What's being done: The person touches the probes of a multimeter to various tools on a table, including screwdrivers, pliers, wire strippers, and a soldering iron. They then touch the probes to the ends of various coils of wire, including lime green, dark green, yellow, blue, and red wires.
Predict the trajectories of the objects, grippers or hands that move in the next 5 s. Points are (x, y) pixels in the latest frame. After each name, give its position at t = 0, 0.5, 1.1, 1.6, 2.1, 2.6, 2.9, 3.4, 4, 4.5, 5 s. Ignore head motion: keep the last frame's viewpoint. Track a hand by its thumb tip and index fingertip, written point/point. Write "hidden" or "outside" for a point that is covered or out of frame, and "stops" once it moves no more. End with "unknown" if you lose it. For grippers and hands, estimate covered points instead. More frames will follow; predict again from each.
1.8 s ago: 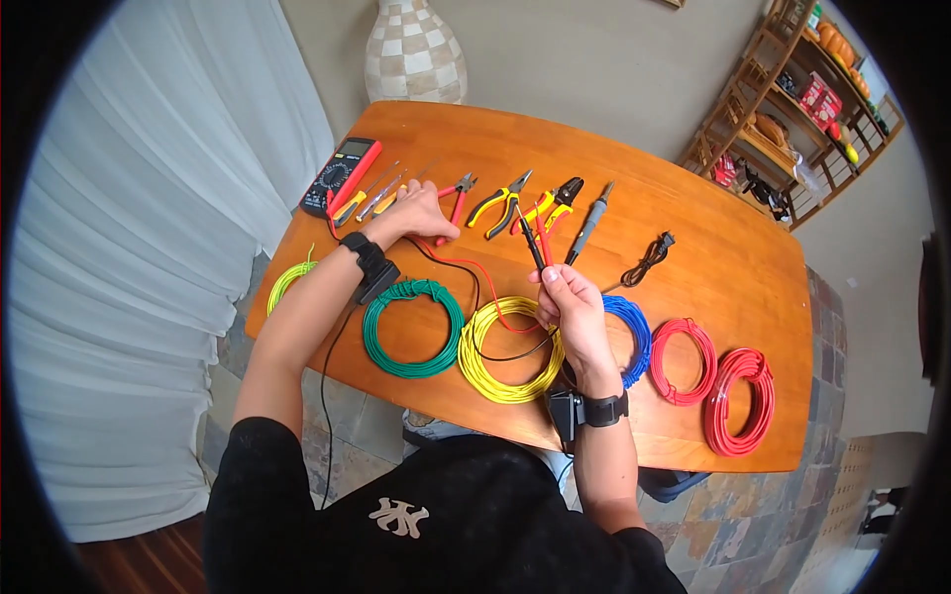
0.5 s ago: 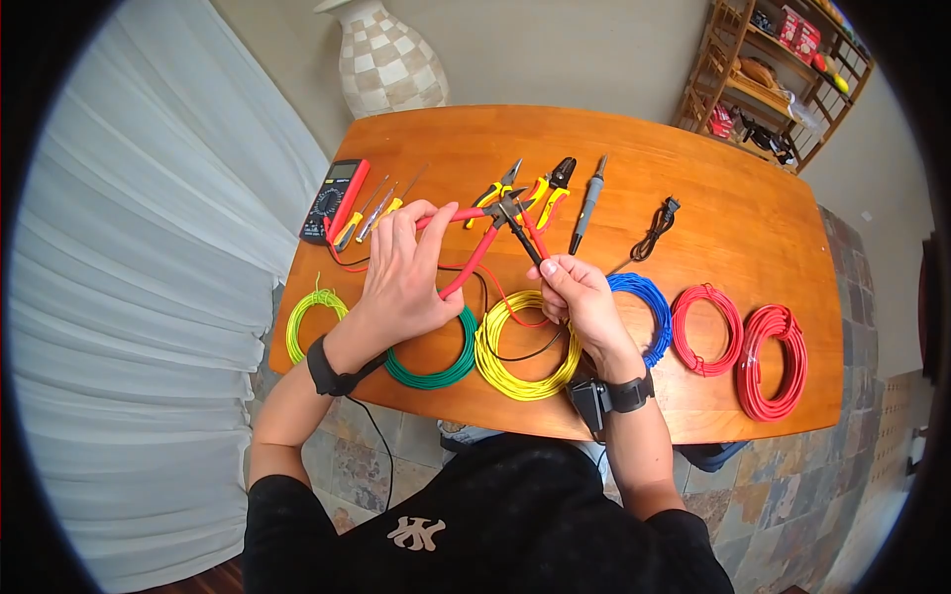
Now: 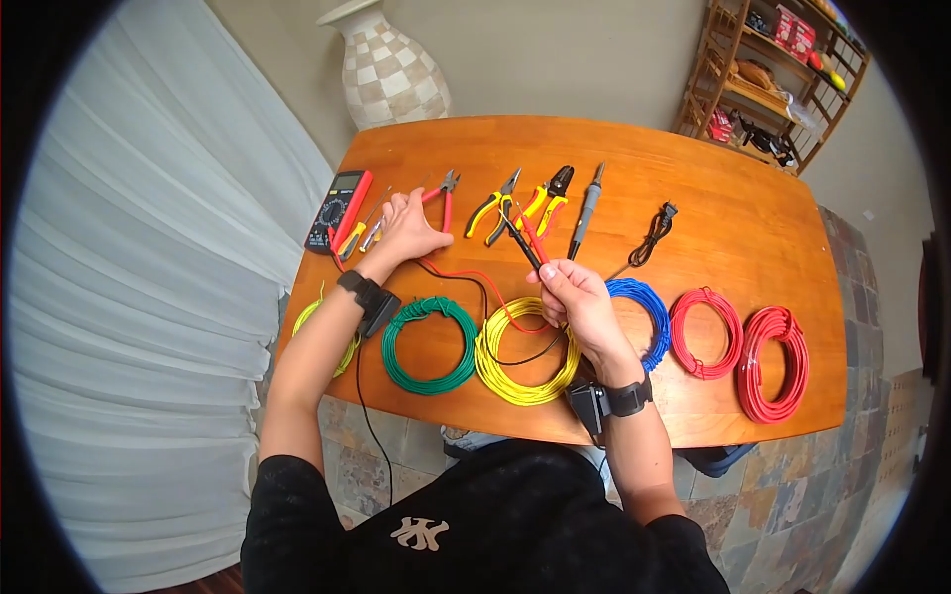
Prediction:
yellow and black needle-nose pliers: (498, 203) (498, 203) (484, 226) (448, 289) (453, 289) (457, 213) (497, 201) stops
yellow and red wire stripper: (548, 198) (548, 198) (548, 198) (548, 198) (548, 198) (548, 198) (548, 198) (553, 197) (497, 231) (479, 258) (508, 194)
black multimeter probe: (525, 247) (526, 246) (526, 250) (498, 281) (506, 287) (526, 254) (525, 252) (547, 244) (551, 239) (537, 253) (545, 241)
red multimeter probe: (535, 241) (538, 240) (537, 243) (509, 274) (514, 276) (538, 249) (537, 248) (557, 237) (561, 231) (546, 244) (556, 233)
left hand: (445, 241)/(416, 188) (502, 235)/(480, 191) (476, 279)/(465, 229) (457, 348)/(448, 297) (454, 350)/(446, 298) (459, 224)/(463, 225) (487, 196)/(490, 206) (550, 233)/(525, 206) (487, 291)/(480, 251) (470, 318)/(459, 280) (512, 240)/(507, 220)
right hand: (544, 267)/(530, 281) (548, 265)/(532, 279) (545, 267)/(532, 280) (527, 293)/(519, 311) (533, 293)/(527, 314) (552, 271)/(541, 289) (552, 268)/(542, 286) (569, 260)/(555, 277) (575, 256)/(558, 270) (561, 266)/(547, 284) (569, 258)/(552, 276)

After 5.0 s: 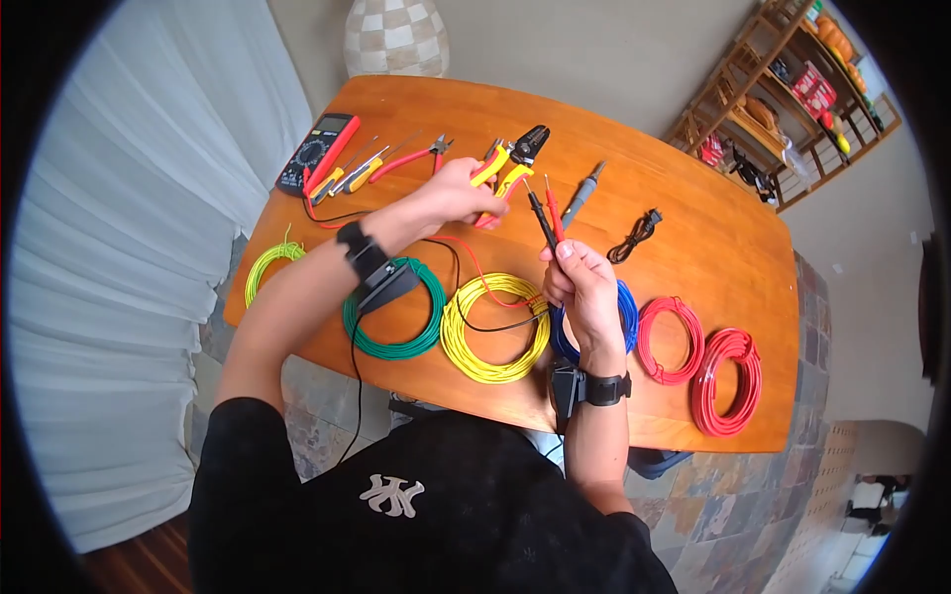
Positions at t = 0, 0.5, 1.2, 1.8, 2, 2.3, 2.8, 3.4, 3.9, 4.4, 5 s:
yellow and red wire stripper: (510, 166) (549, 181) (538, 187) stops
yellow and grey screwdriver: (327, 184) (327, 184) (327, 184) (327, 184) (327, 184) (327, 184) (327, 184) (327, 184) (334, 182) (342, 181) (426, 239)
black multimeter probe: (542, 221) (554, 220) (614, 213) (608, 209) (607, 209) (606, 207) (606, 207) (610, 204) (584, 210) (550, 213) (494, 238)
red multimeter probe: (556, 215) (566, 215) (625, 213) (619, 208) (618, 207) (618, 206) (617, 207) (623, 204) (596, 206) (565, 212) (510, 234)
left hand: (504, 213)/(502, 192) (558, 189)/(536, 179) (561, 207)/(555, 191) (557, 217)/(554, 197) (555, 214)/(553, 196) (552, 213)/(550, 193) (552, 216)/(549, 195) (584, 192)/(576, 194) (409, 134)/(413, 116) (340, 185)/(330, 184) (427, 254)/(422, 230)
right hand: (564, 243)/(543, 257) (573, 242)/(555, 254) (623, 232)/(604, 240) (619, 231)/(600, 240) (619, 232)/(599, 240) (618, 233)/(598, 240) (614, 231)/(596, 237) (619, 230)/(597, 233) (594, 234)/(574, 238) (567, 238)/(548, 244) (520, 261)/(505, 274)

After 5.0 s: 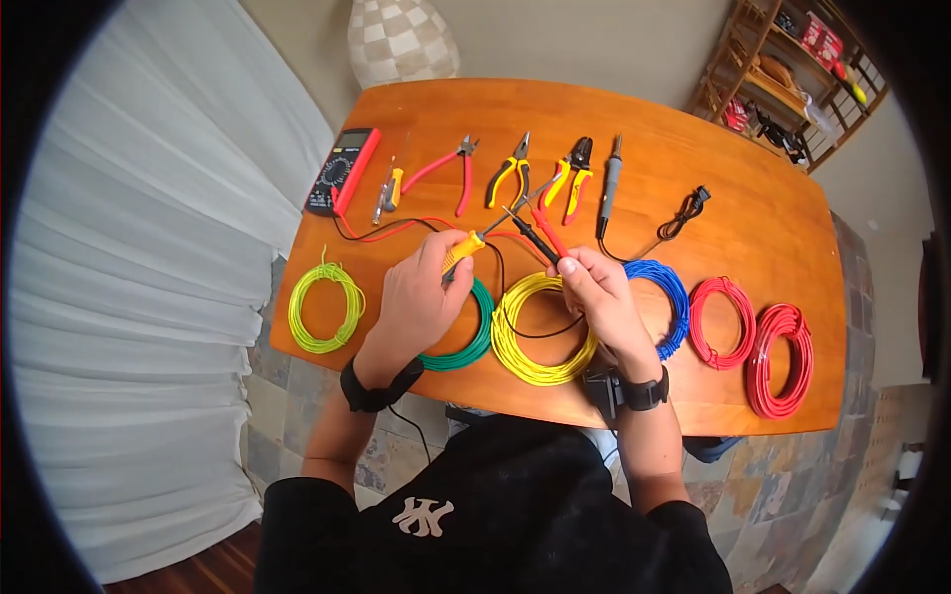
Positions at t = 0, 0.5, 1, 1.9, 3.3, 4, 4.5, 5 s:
yellow and grey screwdriver: (464, 249) (459, 263) (456, 264) (367, 190) (363, 203) stops
clear tester screwdriver: (382, 196) (382, 196) (382, 196) (382, 196) (476, 229) (372, 181) (391, 182) (391, 182)
yellow and grey screwdriver: (394, 189) (394, 189) (394, 189) (394, 189) (394, 189) (394, 189) (395, 180) (424, 191)
left hand: (467, 264)/(459, 240) (469, 276)/(458, 253) (465, 275)/(453, 255) (372, 193)/(363, 186) (452, 253)/(455, 235) (367, 194)/(361, 199) (396, 194)/(382, 192) (416, 209)/(416, 189)

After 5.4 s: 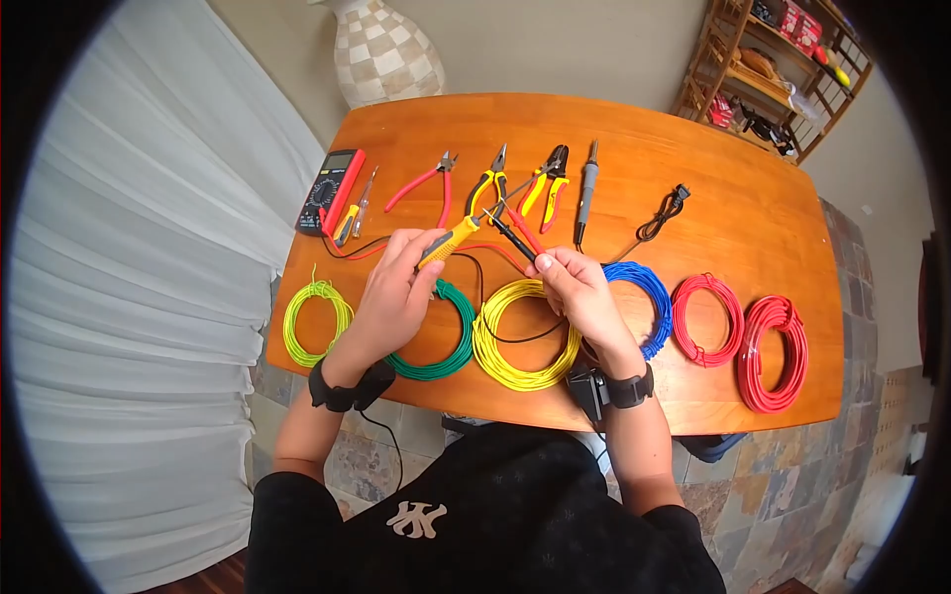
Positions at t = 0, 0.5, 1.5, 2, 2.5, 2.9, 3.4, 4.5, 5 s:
red-handled diagonal cutters: (432, 178) (432, 178) (438, 177) (462, 186) (479, 210) (472, 198) (447, 175) stops
yellow and black needle-nose pliers: (490, 181) (490, 181) (490, 181) (490, 181) (490, 181) (490, 181) (490, 181) (501, 206) (499, 178)
yellow and grey screwdriver: (450, 241) (447, 248) hidden hidden (377, 207) stops
black multimeter probe: (514, 239) (514, 235) (525, 230) (524, 228) (527, 231) (529, 226) (540, 221) (545, 220) (547, 216)
red multimeter probe: (526, 232) (527, 230) (536, 224) (537, 223) (539, 224) (542, 222) (553, 216) (558, 213) (561, 211)
left hand: (435, 263)/(442, 234) (434, 267)/(439, 242) (444, 221)/(406, 180) (437, 243)/(431, 172) (443, 263)/(447, 191) (447, 258)/(438, 186) (459, 209)/(423, 177) (480, 251)/(474, 195) (497, 219)/(473, 176)
right hand: (539, 257)/(527, 276) (540, 257)/(528, 272) (549, 250)/(536, 268) (549, 250)/(537, 268) (550, 249)/(537, 266) (552, 248)/(540, 266) (563, 243)/(548, 260) stops

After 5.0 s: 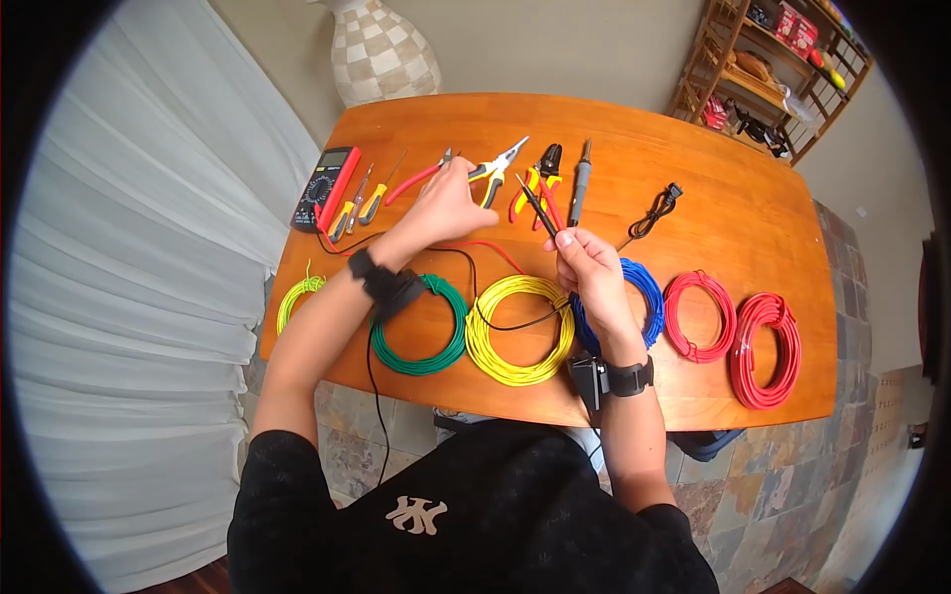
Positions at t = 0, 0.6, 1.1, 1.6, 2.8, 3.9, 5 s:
yellow and red wire stripper: (541, 180) (546, 176) (526, 183) (486, 195) (536, 172) stops
grey soldering iron: (580, 183) (580, 183) (580, 183) (580, 183) (580, 183) (561, 192) (567, 190)
black multimeter probe: (539, 211) (553, 206) (566, 200) (549, 208) (567, 200) (589, 194) (600, 189)
red multimeter probe: (553, 206) (565, 202) (579, 196) (561, 202) (579, 196) (601, 194) (612, 190)
left hand: (490, 215)/(466, 173) (547, 202)/(520, 181) (506, 223)/(496, 180) (466, 248)/(459, 196) (553, 197)/(520, 171) (548, 218)/(557, 181) (553, 215)/(562, 182)
right hand: (561, 233)/(546, 249) (571, 230)/(556, 245) (583, 222)/(568, 236) (569, 228)/(554, 244) (583, 222)/(566, 235) (600, 216)/(586, 227) (611, 212)/(594, 221)

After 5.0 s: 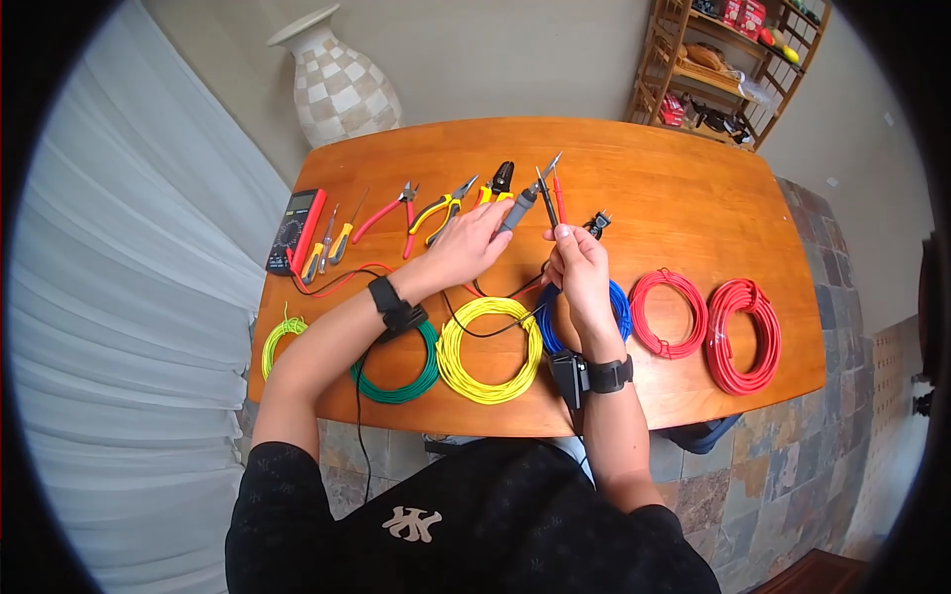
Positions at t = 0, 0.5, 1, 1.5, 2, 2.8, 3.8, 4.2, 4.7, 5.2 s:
black multimeter probe: (548, 205) (544, 203) (490, 232) (469, 277) (424, 261) (429, 275) (445, 277) (454, 282) (408, 267) (410, 269)
red multimeter probe: (560, 203) (557, 202) (500, 226) (494, 238) (495, 231) (484, 238) (462, 253) (501, 233) (485, 235) (469, 251)
left hand: (508, 236)/(513, 203) (526, 204)/(519, 205) (497, 224)/(501, 228) (474, 277)/(486, 275) (415, 257)/(429, 254) (437, 279)/(445, 270) (456, 285)/(464, 270) (453, 283)/(468, 270) (398, 263)/(414, 258) (396, 261)/(410, 262)
right hand: (561, 225)/(546, 236) (556, 227)/(539, 237) (506, 252)/(491, 264) (498, 254)/(480, 256) (504, 256)/(486, 260) (486, 264)/(475, 264) (471, 280)/(460, 281) (508, 255)/(485, 250) (493, 264)/(474, 272) (480, 273)/(464, 284)

